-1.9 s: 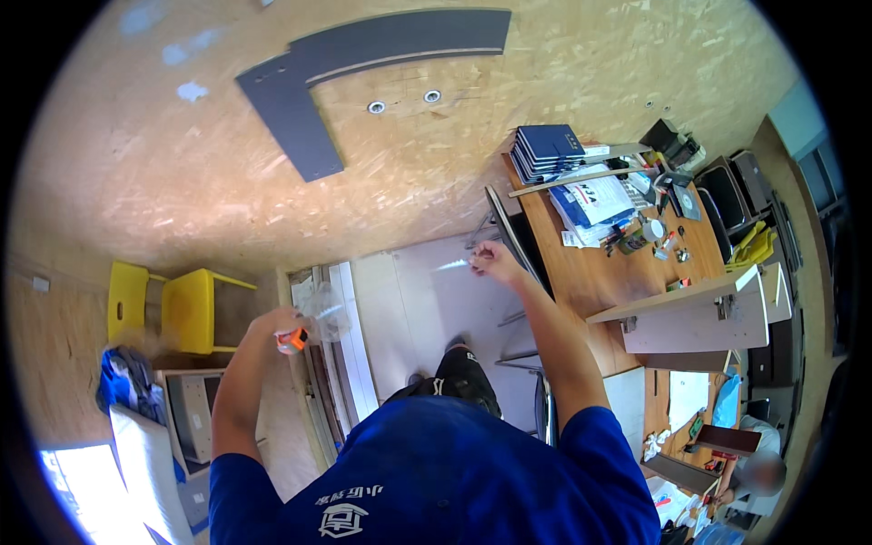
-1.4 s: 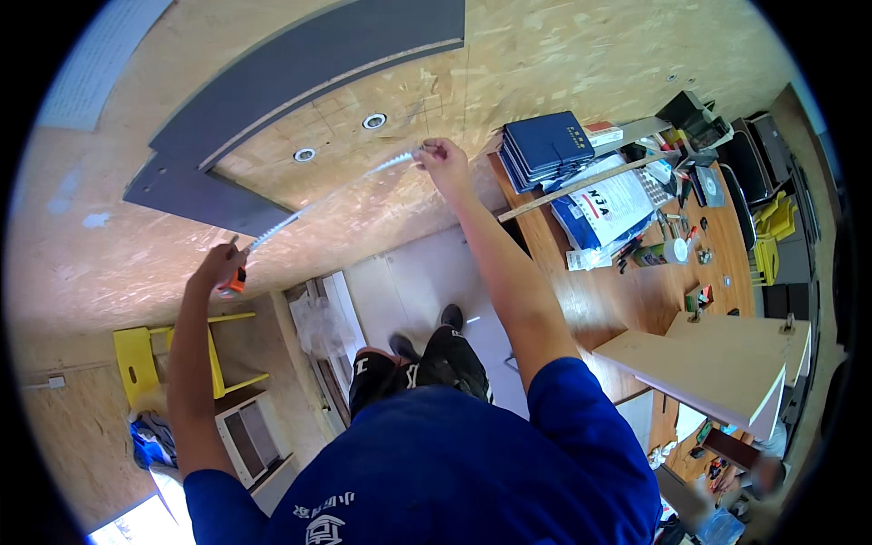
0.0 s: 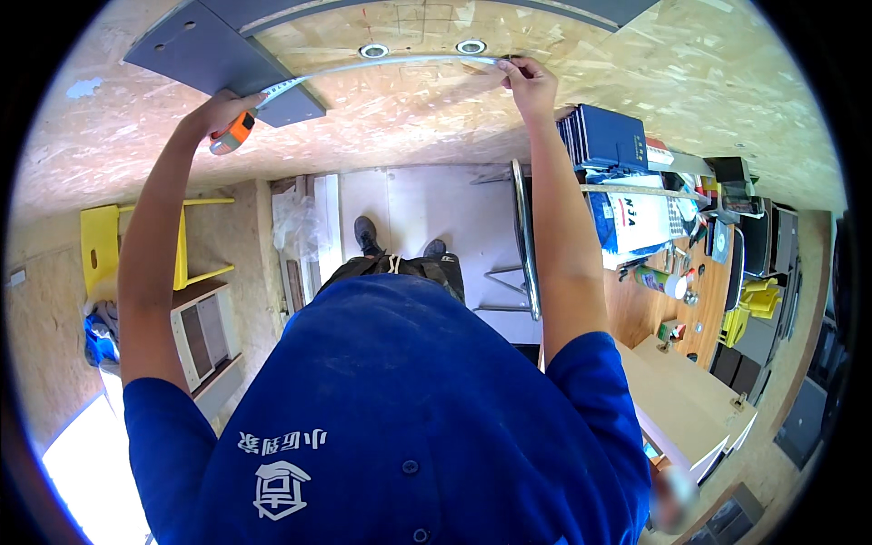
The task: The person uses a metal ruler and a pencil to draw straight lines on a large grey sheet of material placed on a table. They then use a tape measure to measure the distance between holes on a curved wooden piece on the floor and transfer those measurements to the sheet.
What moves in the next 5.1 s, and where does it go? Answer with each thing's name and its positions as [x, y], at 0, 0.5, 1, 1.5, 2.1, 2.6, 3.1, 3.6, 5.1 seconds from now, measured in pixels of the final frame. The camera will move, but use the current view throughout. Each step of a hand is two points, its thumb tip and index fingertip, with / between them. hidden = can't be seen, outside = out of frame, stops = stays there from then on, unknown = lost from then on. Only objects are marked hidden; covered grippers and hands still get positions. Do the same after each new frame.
orange tape measure: [233, 132] [239, 131] [244, 132] [250, 126] [241, 122] [235, 132] [240, 139] [242, 134] [248, 128]
left hand: [266, 94]/[242, 118] [269, 95]/[251, 117] [274, 93]/[258, 112] [277, 90]/[266, 106] [271, 92]/[260, 113] [270, 102]/[254, 117] [269, 105]/[248, 124] [269, 102]/[246, 122] [273, 93]/[264, 101]

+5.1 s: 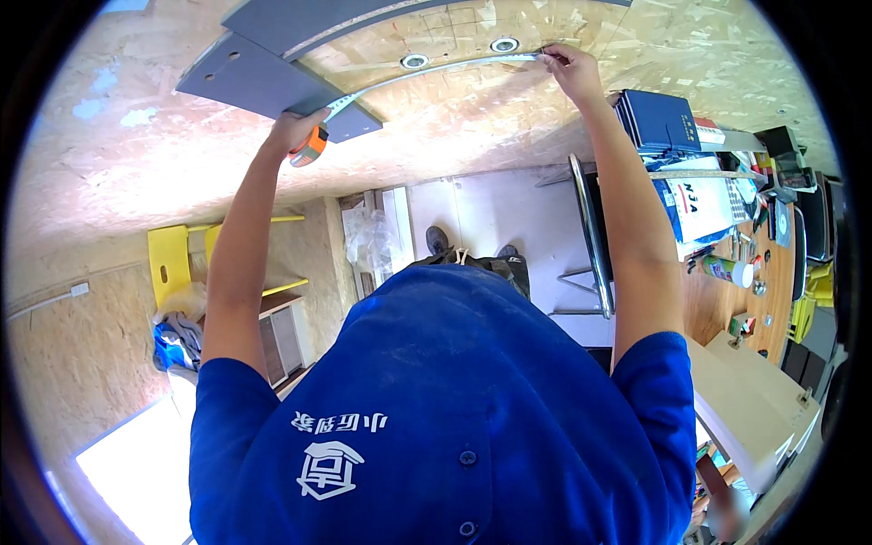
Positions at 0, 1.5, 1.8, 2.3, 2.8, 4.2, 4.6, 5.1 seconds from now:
orange tape measure: [309, 144] [362, 269] [374, 311] [390, 297] [424, 340] [596, 364] [578, 343] [545, 360]
left hand: [329, 111]/[322, 119] [378, 250]/[363, 259] [400, 286]/[388, 297] [411, 273]/[402, 284] [445, 336]/[433, 332] [598, 367]/[591, 356] [577, 350]/[570, 342] [554, 379]/[549, 367]
right hand: [539, 56]/[543, 51] [528, 203]/[525, 209] [517, 249]/[512, 248] [478, 256]/[471, 248] [508, 374]/[500, 366] [588, 464]/[590, 459] [572, 449]/[569, 452] [573, 446]/[573, 448]

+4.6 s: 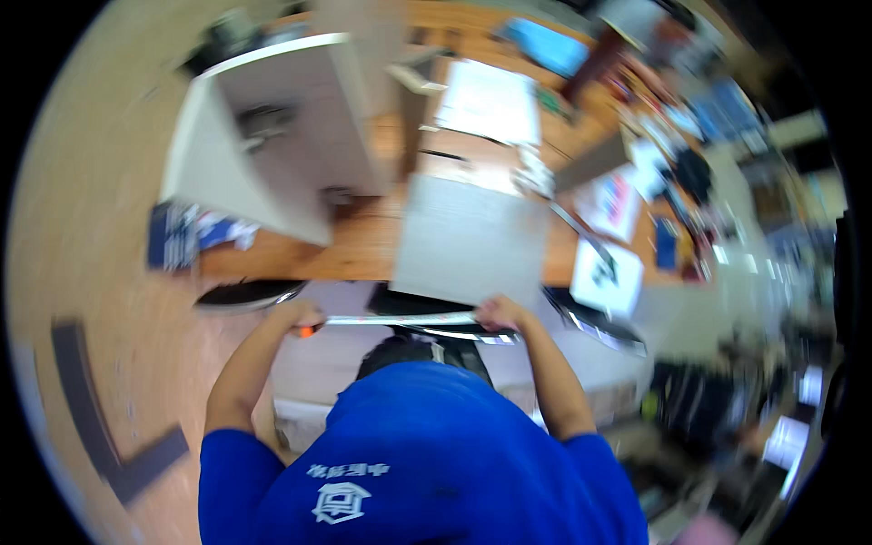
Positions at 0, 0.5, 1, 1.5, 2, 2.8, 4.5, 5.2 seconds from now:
orange tape measure: [307, 328] [330, 358] [334, 355] [352, 302] [367, 243] [379, 228] [445, 309] [520, 327]
left hand: [324, 324]/[316, 330] [340, 356]/[331, 357] [346, 349]/[334, 352] [367, 296]/[358, 300] [383, 242]/[367, 242] [385, 227]/[374, 227] [440, 283]/[437, 289] [453, 258]/[457, 269]
right hand: [478, 319]/[481, 324] [490, 309]/[493, 309] [501, 309]/[498, 312] [514, 294]/[512, 294] [522, 280]/[524, 279] [527, 260]/[537, 260] [469, 321]/[486, 283] [520, 337]/[519, 315]

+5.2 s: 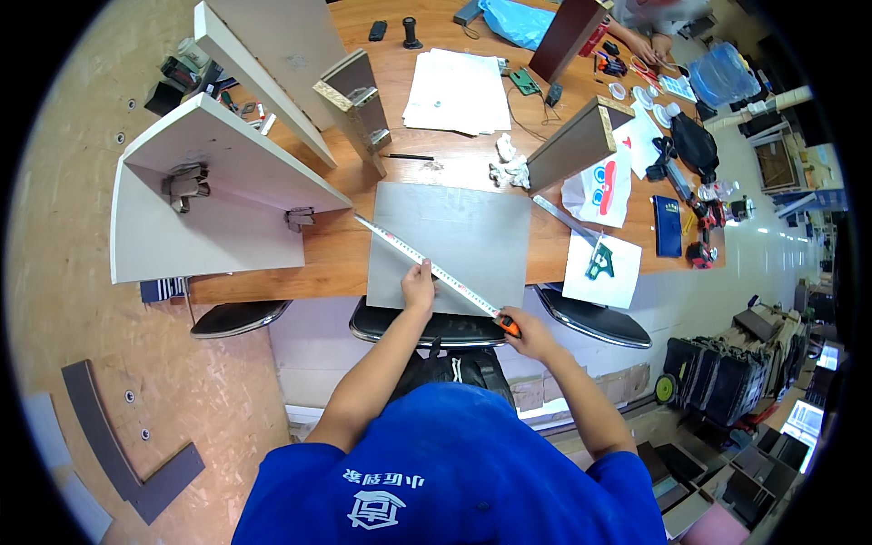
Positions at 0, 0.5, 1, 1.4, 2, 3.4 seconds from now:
orange tape measure: [507, 324] [536, 282] [535, 269] [537, 254] [541, 240] [259, 395]
left hand: [428, 259]/[435, 270] [402, 241]/[398, 252] [386, 236]/[374, 232] [388, 234]/[376, 226] [385, 224]/[375, 221] [152, 430]/[147, 428]
right hand: [508, 336]/[504, 312] [540, 293]/[528, 277] [540, 280]/[529, 264] [542, 264]/[534, 250] [545, 249]/[543, 232] [285, 383]/[282, 371]

